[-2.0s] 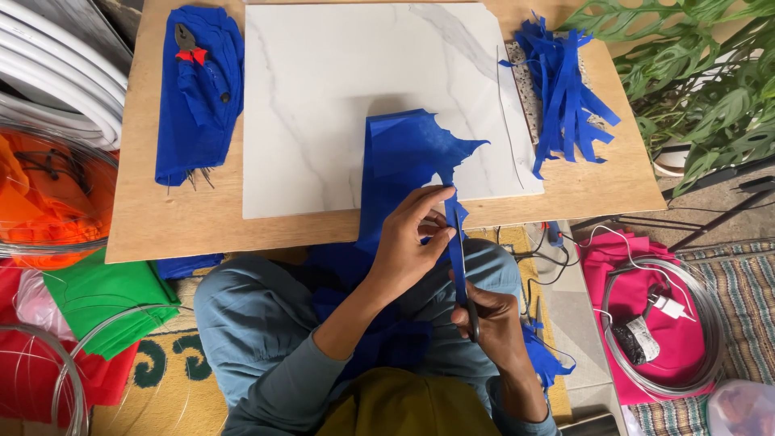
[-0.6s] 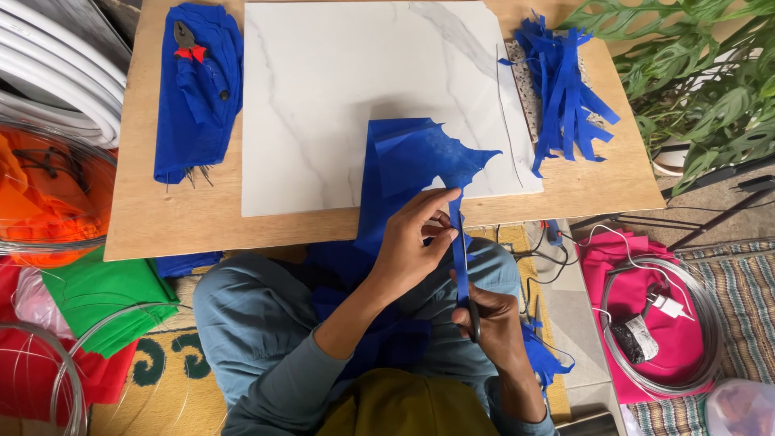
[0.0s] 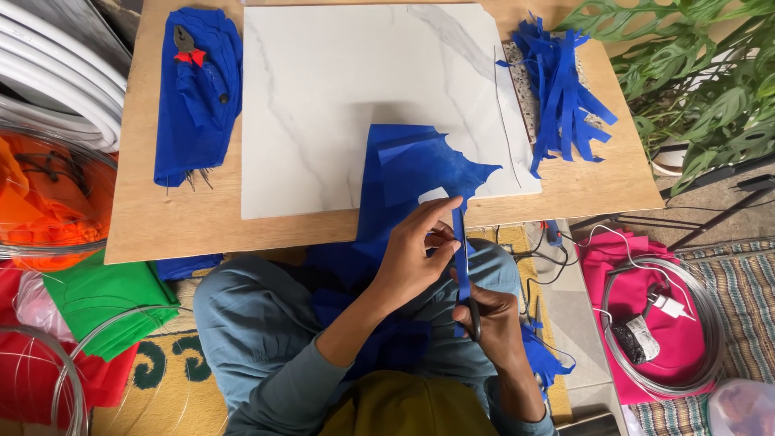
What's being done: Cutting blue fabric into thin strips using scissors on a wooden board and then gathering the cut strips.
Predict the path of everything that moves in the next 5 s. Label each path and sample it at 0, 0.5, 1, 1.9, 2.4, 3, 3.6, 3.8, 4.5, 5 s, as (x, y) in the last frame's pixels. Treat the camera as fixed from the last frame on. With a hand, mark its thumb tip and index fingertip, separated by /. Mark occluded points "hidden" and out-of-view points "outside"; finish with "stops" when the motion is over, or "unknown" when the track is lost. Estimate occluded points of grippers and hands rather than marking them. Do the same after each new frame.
blue fabric sheet: (400, 190) (401, 192) (414, 192) (416, 202) (415, 206) (417, 209) (417, 212) (412, 209) (412, 204) (417, 217)
left hand: (455, 249)/(461, 200) (457, 255)/(462, 204) (453, 233)/(452, 191) (463, 249)/(462, 202) (466, 259)/(466, 212) (468, 266)/(473, 221) (469, 268)/(473, 223) (456, 243)/(456, 213) (442, 244)/(441, 215) (454, 248)/(451, 222)
right hand: (454, 314)/(453, 276) (452, 309)/(452, 275) (451, 314)/(450, 277) (457, 311)/(453, 277) (459, 306)/(454, 279) (462, 306)/(457, 275) (462, 304)/(457, 275) (467, 325)/(453, 282) (490, 333)/(451, 311) (460, 317)/(437, 292)

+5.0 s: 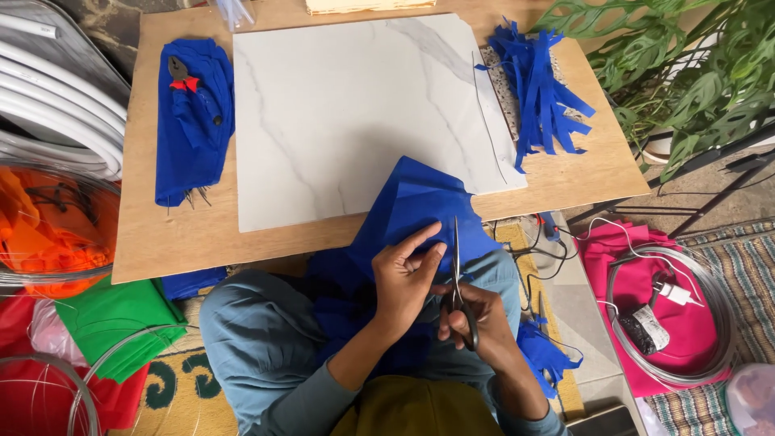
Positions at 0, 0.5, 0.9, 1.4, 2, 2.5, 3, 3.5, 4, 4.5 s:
black-handled scissors: (459, 297) (460, 289) (459, 289) (495, 307) (482, 305) (480, 306) (477, 306) (499, 334) (497, 337) (499, 342)
blue fabric sheet: (406, 222) (407, 222) (406, 222) (412, 214) (418, 246) (421, 249) (422, 254) (421, 283) (398, 329) (392, 332)
left hand: (444, 250)/(439, 225) (450, 253)/(444, 229) (450, 254)/(443, 227) (422, 257)/(429, 223) (430, 274)/(440, 230) (433, 279)/(443, 235) (429, 282)/(443, 238) (409, 304)/(451, 268) (400, 326)/(459, 306) (391, 320)/(455, 304)
right hand: (453, 317)/(432, 294) (443, 314)/(438, 288) (443, 314)/(438, 289) (497, 352)/(475, 321) (479, 341)/(463, 313) (474, 338)/(461, 309) (474, 344)/(461, 312) (515, 372)/(485, 347) (529, 378)/(490, 355) (522, 377)/(493, 361)

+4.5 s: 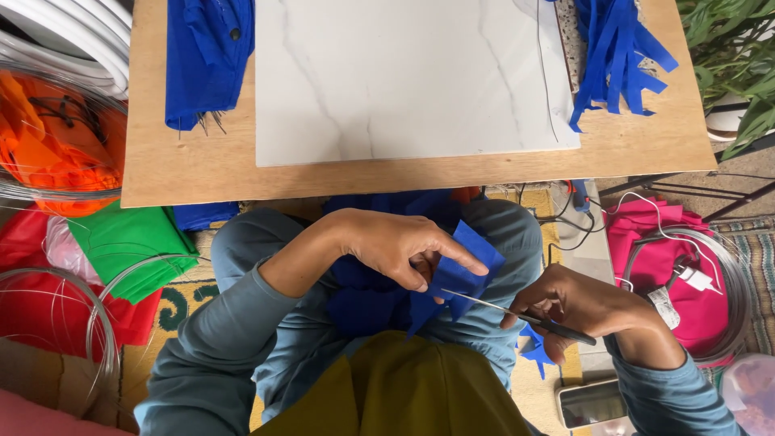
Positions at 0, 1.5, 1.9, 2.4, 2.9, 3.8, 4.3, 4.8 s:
black-handled scissors: (521, 316) (510, 319) (507, 314) (504, 305) (501, 300) (574, 223) (600, 223) (650, 199)
blue fabric sheet: (409, 297) (405, 299) (405, 297) (403, 290) (402, 286) (457, 200) (454, 190) (447, 192)
short blue fabric strip: hidden hidden hidden hidden hidden (468, 184) (473, 167) (582, 189)
left hand: (409, 284)/(481, 273) (412, 289)/(484, 279) (413, 289)/(485, 276) (419, 283)/(485, 266) (419, 284)/(487, 260) (460, 211)/(447, 129) (471, 179)/(436, 112) (441, 134)/(415, 92)
right hand: (541, 354)/(511, 334) (528, 353)/(499, 334) (525, 345)/(498, 328) (515, 336)/(493, 318) (518, 332)/(491, 314) (518, 256)/(548, 203) (535, 219)/(601, 179) (564, 228)/(598, 235)

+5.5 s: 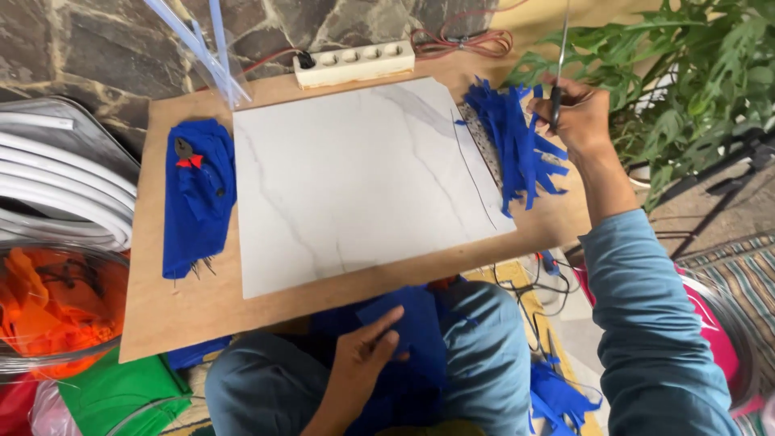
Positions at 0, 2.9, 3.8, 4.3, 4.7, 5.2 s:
black-handled scissors: (558, 82) (579, 199) stops
blue fabric sheet: (406, 339) (392, 352) stops
bunch of blue fabric strips: (515, 139) (562, 82) (331, 182) (337, 187) stops
right hand: (533, 105)/(543, 80) (546, 85)/(547, 67) (331, 173)/(350, 146) (340, 170)/(349, 171) (345, 167)/(350, 170) (345, 164)/(351, 169)

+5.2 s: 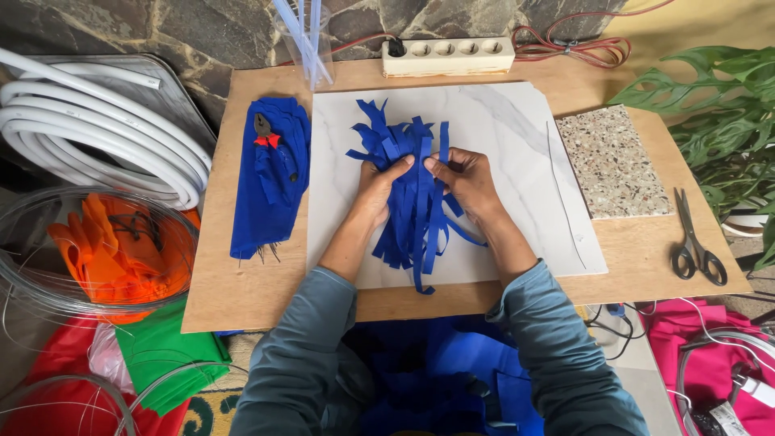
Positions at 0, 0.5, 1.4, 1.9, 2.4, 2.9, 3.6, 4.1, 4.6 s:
bunch of blue fabric strips: (409, 184) (412, 185) (400, 187) (403, 187) (396, 186) (395, 189) (396, 189) (402, 187) (394, 187)
thin blue fabric strip: hidden hidden hidden (426, 210) (467, 189) (546, 165) (517, 196) (517, 196) hidden
thin blue fabric strip: hidden hidden hidden hidden hidden hidden hidden (426, 184) (461, 187)
left hand: (413, 162)/(403, 149) (419, 169)/(410, 154) (418, 171)/(409, 157) (416, 171)/(409, 157) (419, 175)/(412, 162) (421, 176)/(416, 157) (417, 164)/(414, 151) (421, 173)/(408, 155) (412, 162)/(409, 150)
right hand: (425, 161)/(429, 167) (423, 164)/(432, 170) (489, 157)/(498, 135) (424, 178)/(427, 183) (487, 157)/(475, 166) (553, 126)/(545, 127) (406, 189)/(426, 164) (414, 172)/(423, 173) (470, 167)/(467, 174)

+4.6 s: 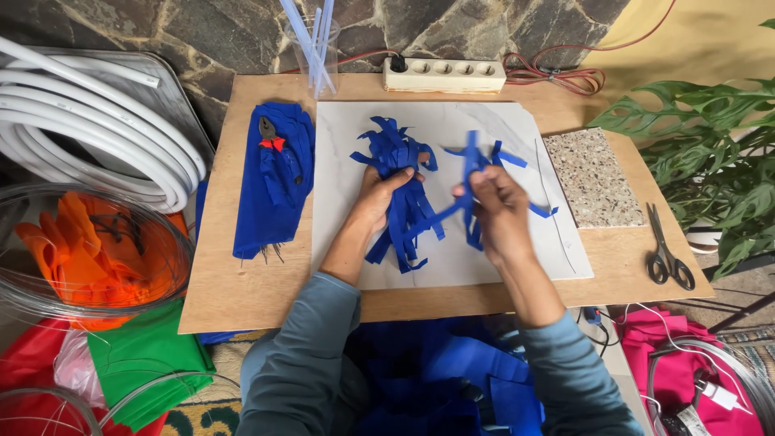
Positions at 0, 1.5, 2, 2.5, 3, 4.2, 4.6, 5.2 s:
thin blue fabric strip: hidden (445, 175) (483, 154) (535, 114) (531, 154) hidden hidden hidden
thin blue fabric strip: hidden hidden hidden hidden hidden (491, 172) (544, 145) (542, 204)
left hand: (418, 166)/(414, 155) (429, 186)/(422, 164) (421, 177)/(414, 162) (409, 174)/(398, 169) (411, 169)/(402, 167) (408, 161)/(417, 161) stops
right hand: (476, 173)/(473, 179) (447, 176)/(443, 187) (497, 150)/(485, 167) (559, 107)/(552, 117) (527, 161)/(526, 146) (504, 147)/(503, 147) (542, 140)/(539, 118) (467, 175)/(471, 157)

